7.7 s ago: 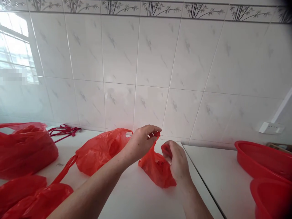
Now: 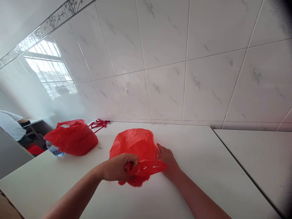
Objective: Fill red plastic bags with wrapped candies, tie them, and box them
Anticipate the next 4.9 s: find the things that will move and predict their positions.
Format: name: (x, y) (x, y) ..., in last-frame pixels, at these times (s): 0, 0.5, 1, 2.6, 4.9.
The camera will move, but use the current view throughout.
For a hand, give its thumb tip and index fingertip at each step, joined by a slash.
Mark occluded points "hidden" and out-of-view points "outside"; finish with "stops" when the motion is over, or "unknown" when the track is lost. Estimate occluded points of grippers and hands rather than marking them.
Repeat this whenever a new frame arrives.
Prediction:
red plastic bag: (142, 170) (153, 156) (162, 144) hidden (180, 176)
right hand: (156, 159)/(153, 149) (166, 165)/(164, 151) (174, 156)/(174, 148) (179, 160)/(177, 160) (190, 151)/(191, 158)

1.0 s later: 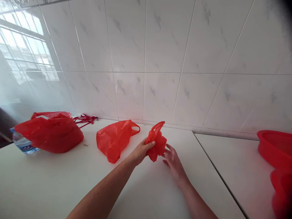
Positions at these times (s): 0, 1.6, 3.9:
red plastic bag: (156, 142) hidden (169, 172)
right hand: (166, 153)/(165, 147) (170, 157)/(168, 157) (178, 150)/(178, 156)

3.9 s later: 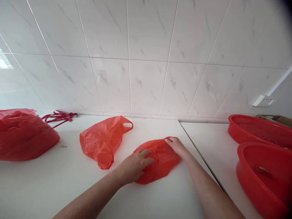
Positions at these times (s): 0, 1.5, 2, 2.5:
left hand: (144, 170)/(153, 161) (143, 154)/(143, 147) stops
right hand: (165, 139)/(165, 144) (263, 195)/(244, 163) (233, 160)/(230, 151) (230, 156)/(236, 158)

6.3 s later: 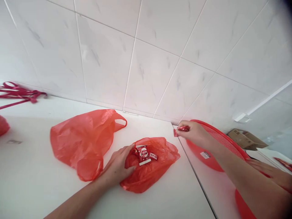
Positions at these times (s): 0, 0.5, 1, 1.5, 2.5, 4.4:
red plastic bag: (150, 164) (148, 163) (156, 153) (159, 151) (158, 168) hidden
red wrapped candy: (182, 129) (145, 165) hidden hidden hidden hidden
left hand: (132, 165)/(136, 145) (133, 171)/(135, 158) (109, 142)/(122, 143) (119, 144)/(117, 144) (159, 154)/(168, 147) unknown
right hand: (178, 134)/(181, 134) (166, 148)/(168, 135) (196, 128)/(194, 132) (201, 125)/(203, 127) (167, 135)/(157, 148) (163, 141)/(162, 140)

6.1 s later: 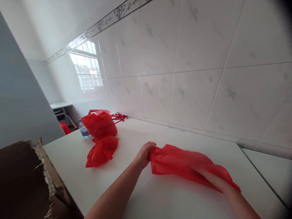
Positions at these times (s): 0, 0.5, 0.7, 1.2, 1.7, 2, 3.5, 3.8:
red plastic bag: (187, 164) (186, 173) (187, 172) (196, 175) (190, 165) (195, 164) hidden hidden
left hand: (156, 146)/(155, 146) (181, 167)/(195, 172) (171, 162)/(182, 154) (183, 165)/(188, 164) (184, 182)/(187, 191) (185, 180)/(194, 181) unknown

